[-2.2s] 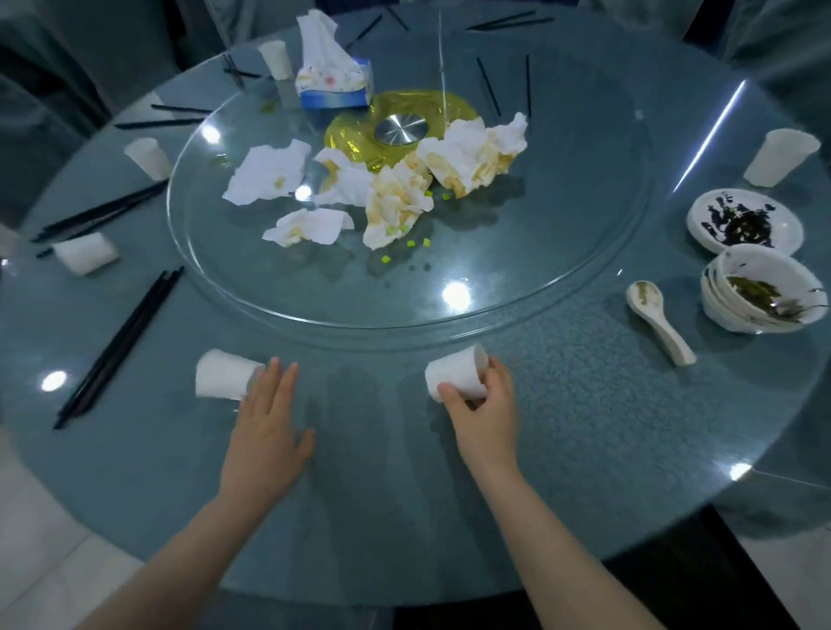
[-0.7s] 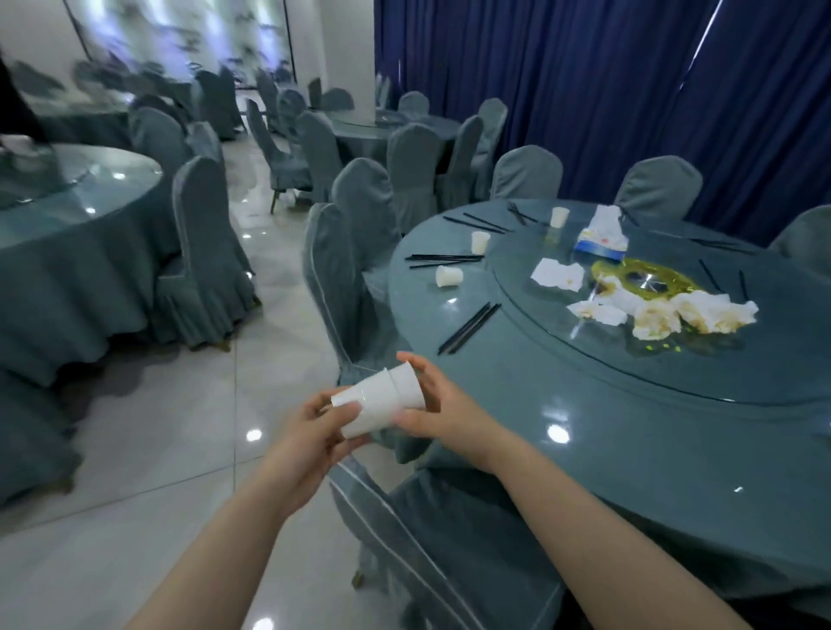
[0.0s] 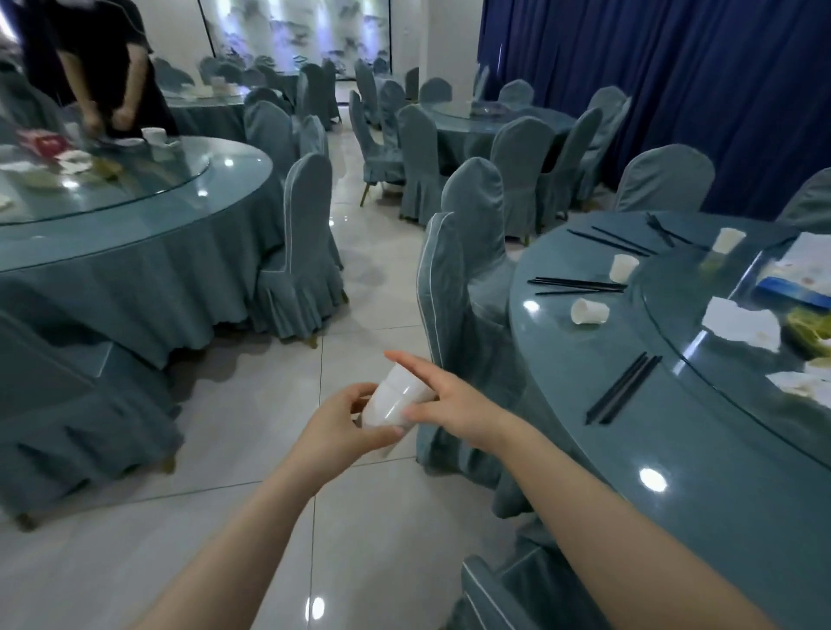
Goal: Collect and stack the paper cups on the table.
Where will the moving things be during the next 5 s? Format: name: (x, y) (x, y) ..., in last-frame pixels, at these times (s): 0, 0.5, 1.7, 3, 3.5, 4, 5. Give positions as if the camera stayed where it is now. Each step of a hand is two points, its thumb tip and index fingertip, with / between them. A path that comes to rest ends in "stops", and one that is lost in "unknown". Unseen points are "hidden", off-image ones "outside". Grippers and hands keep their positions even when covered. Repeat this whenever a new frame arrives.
white paper cup: (391, 404) (371, 287) (507, 236) (528, 224) (490, 184) (385, 155) (407, 130)
white paper cup: (410, 388) (390, 288) (517, 244) (533, 228) (498, 188) (398, 159) (415, 134)
white paper cup: (590, 312) (590, 312) (588, 306) (620, 261) (553, 196) (405, 154) hidden
white paper cup: (623, 269) (623, 269) (623, 269) (616, 270) (541, 202) (402, 158) hidden
left hand: (402, 430)/(392, 392) (378, 313)/(382, 288) (502, 256)/(508, 241) (527, 237)/(523, 228) (489, 204)/(491, 187) (388, 172)/(393, 158) (408, 142)/(409, 133)
right hand: (403, 413)/(385, 354) (396, 287)/(391, 265) (587, 326)/(580, 299) (606, 261)/(635, 256) (546, 197)/(562, 189) (408, 148)/(408, 145) (435, 128)/(437, 131)

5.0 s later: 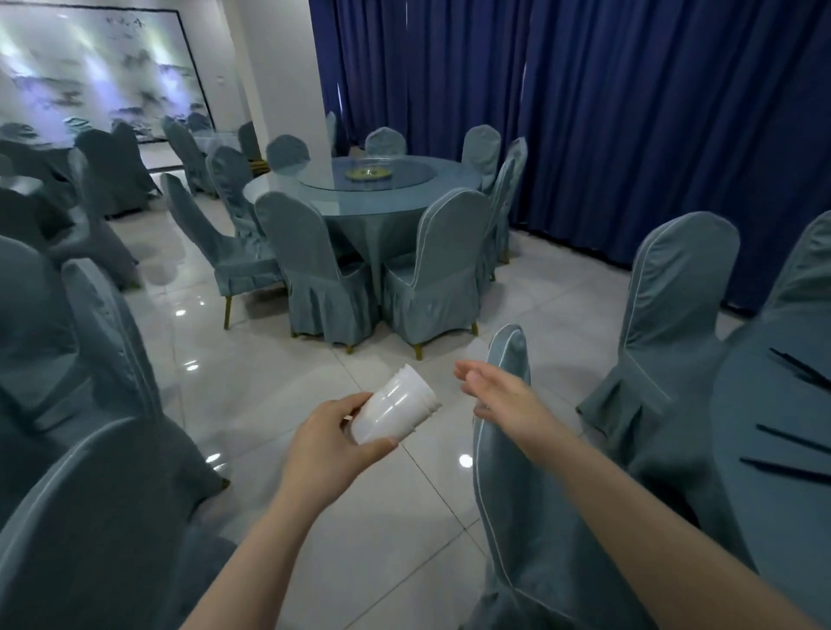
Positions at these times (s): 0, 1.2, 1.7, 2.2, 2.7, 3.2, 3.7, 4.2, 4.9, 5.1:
white paper cup: (387, 413) (492, 217) (605, 202) (743, 221) outside outside outside outside outside (733, 238)
white paper cup: (405, 397) (500, 213) (616, 197) (758, 216) outside outside outside outside hidden hidden
white paper cup: outside outside outside outside outside outside outside outside outside (718, 241)
left hand: (396, 439)/(378, 393) (489, 225)/(491, 212) (598, 208)/(610, 196) (731, 227)/(753, 214) outside outside outside outside outside (712, 250)/(742, 241)
right hand: (465, 371)/(454, 358) (556, 243)/(559, 234) (642, 233)/(651, 227) (766, 262)/(776, 253) outside outside outside outside outside (716, 220)/(727, 227)

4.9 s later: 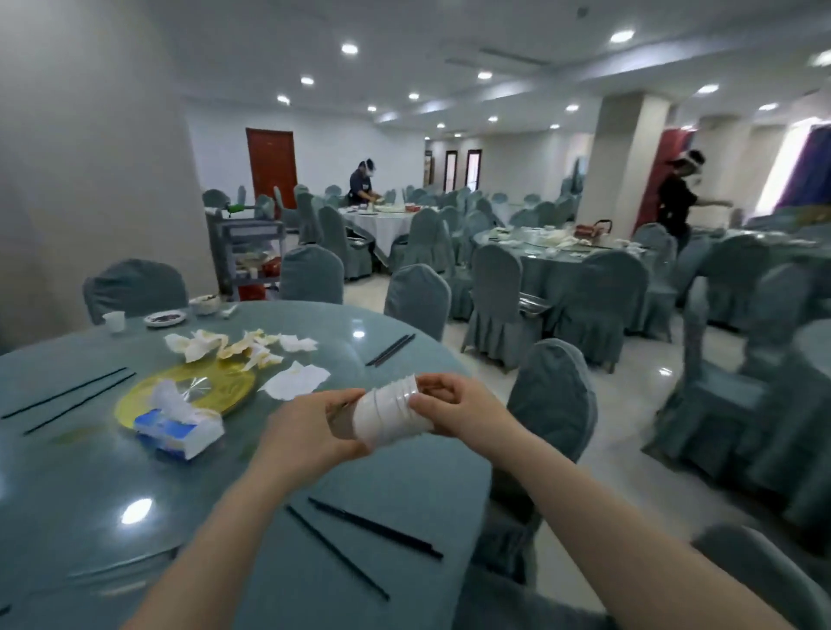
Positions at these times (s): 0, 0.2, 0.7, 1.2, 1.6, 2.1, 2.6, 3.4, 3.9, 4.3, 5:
white paper cup: (370, 418) (575, 475) outside outside (785, 374) (667, 302) (579, 263) (474, 233) (428, 228) (391, 227) (327, 253)
white paper cup: (403, 405) (614, 461) outside outside (800, 361) (672, 288) (578, 247) (473, 224) (425, 217) (387, 218) (322, 244)
left hand: (372, 453)/(375, 394) (579, 520)/(576, 450) outside outside (805, 393)/(763, 364) (679, 308)/(654, 298) (584, 262)/(570, 260) (478, 234)/(469, 235) (429, 227)/(422, 227) (393, 226)/(384, 227) (335, 257)/(327, 259)
right hand: (406, 401)/(409, 389) (624, 464)/(617, 436) outside outside outside (727, 286)/(724, 281) (623, 247)/(619, 245) (496, 225)/(495, 223) (433, 217)/(429, 210) (391, 228)/(379, 220) (329, 254)/(318, 252)

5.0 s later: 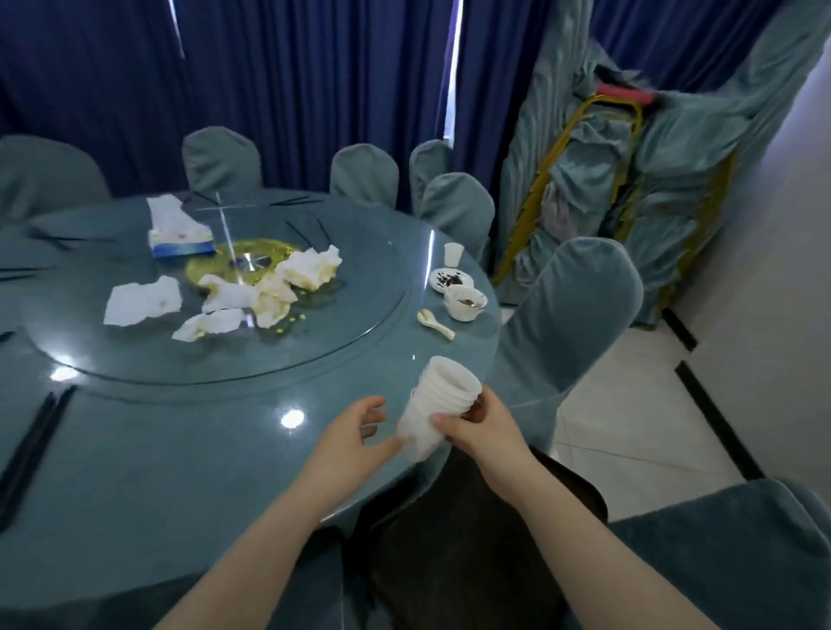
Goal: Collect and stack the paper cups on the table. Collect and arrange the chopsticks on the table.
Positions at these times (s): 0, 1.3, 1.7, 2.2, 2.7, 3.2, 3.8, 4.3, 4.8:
white paper cup: (432, 416) (424, 341) stops
white paper cup: (451, 382) (426, 321) (426, 321) (426, 321) hidden hidden hidden hidden hidden
left hand: (403, 439)/(386, 400) (361, 450)/(329, 416) (172, 527)/(151, 496) unknown
right hand: (432, 425)/(445, 386) (407, 384)/(421, 370) (292, 461)/(289, 449) outside outside outside (11, 470)/(55, 453) (28, 474)/(53, 468) (44, 464)/(55, 469)

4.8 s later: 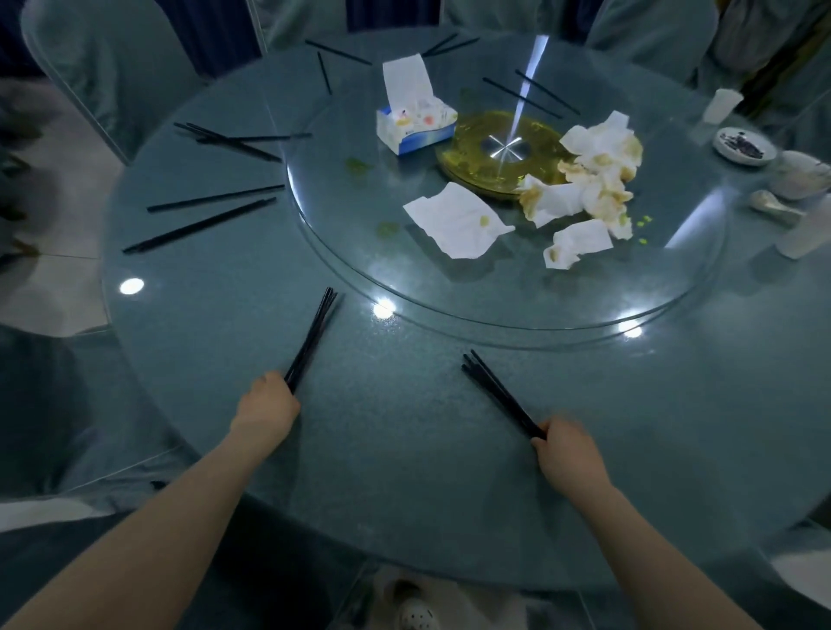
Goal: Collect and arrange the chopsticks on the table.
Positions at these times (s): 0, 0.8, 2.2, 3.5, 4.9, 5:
bunch of black chopsticks: (532, 429) (524, 419) outside outside hidden hidden
bunch of black chopsticks: (299, 366) (302, 399) hidden outside outside outside
left hand: (288, 396)/(273, 389) (297, 423)/(294, 440) unknown

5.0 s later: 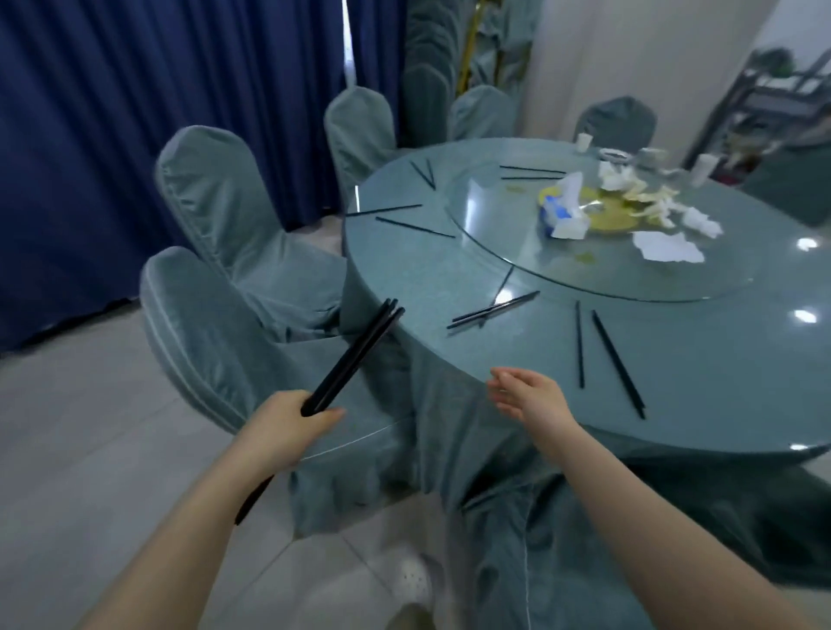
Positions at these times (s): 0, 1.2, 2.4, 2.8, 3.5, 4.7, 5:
bunch of black chopsticks: (319, 403) (429, 282) (377, 288) (393, 281) (392, 275) (316, 244) (183, 250)
bunch of black chopsticks: (606, 357) (576, 352) (505, 304) (509, 310) (544, 259) (415, 225) (244, 199)
bunch of black chopsticks: (493, 307) (493, 307) (494, 313) (507, 316) (536, 259) (412, 220) (235, 199)
left hand: (344, 408)/(322, 424) (443, 286)/(442, 287) (391, 287)/(391, 288) (407, 283)/(406, 282) (407, 274)/(407, 276) (324, 227)/(327, 244) (185, 223)/(211, 224)
right hand: (499, 377)/(490, 375) (579, 361)/(590, 370) (492, 302)/(503, 310) (504, 310)/(505, 316) (520, 259)/(522, 277) (414, 250)/(431, 261) (247, 210)/(267, 235)

